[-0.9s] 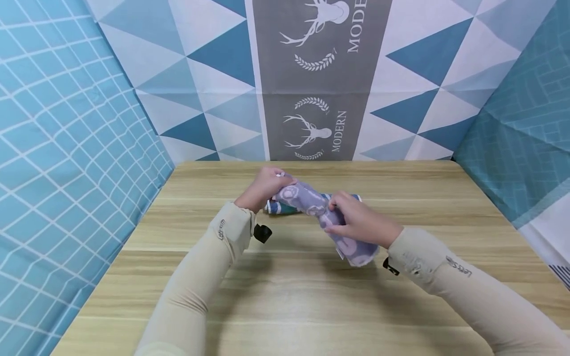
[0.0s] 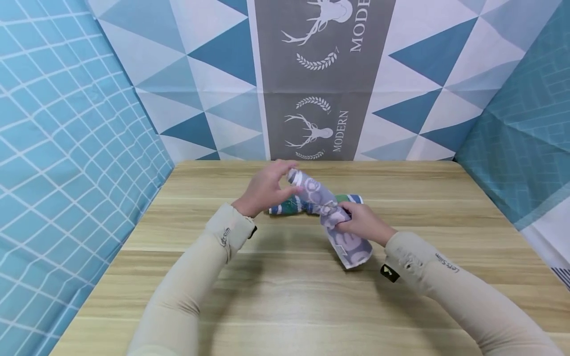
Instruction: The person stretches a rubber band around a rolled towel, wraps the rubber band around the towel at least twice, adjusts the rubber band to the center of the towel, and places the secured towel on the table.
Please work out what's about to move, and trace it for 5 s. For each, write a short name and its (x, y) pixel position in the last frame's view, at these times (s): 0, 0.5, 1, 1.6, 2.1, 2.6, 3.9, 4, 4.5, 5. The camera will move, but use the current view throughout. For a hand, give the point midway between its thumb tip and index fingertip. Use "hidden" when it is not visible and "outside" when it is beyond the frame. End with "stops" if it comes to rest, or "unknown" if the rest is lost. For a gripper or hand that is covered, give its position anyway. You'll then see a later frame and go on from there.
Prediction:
rolled purple patterned towel with rubber band: (328, 212) (327, 218) (326, 218) (321, 220) (320, 210) (324, 215) (319, 210) (319, 213) (317, 209) (317, 227)
left hand: (298, 177) (305, 200) (306, 201) (301, 191) (280, 187) (296, 193) (277, 201) (277, 206) (268, 205) (271, 226)
right hand: (331, 221) (329, 228) (321, 214) (320, 230) (341, 225) (331, 216) (350, 217) (350, 219) (352, 213) (350, 229)

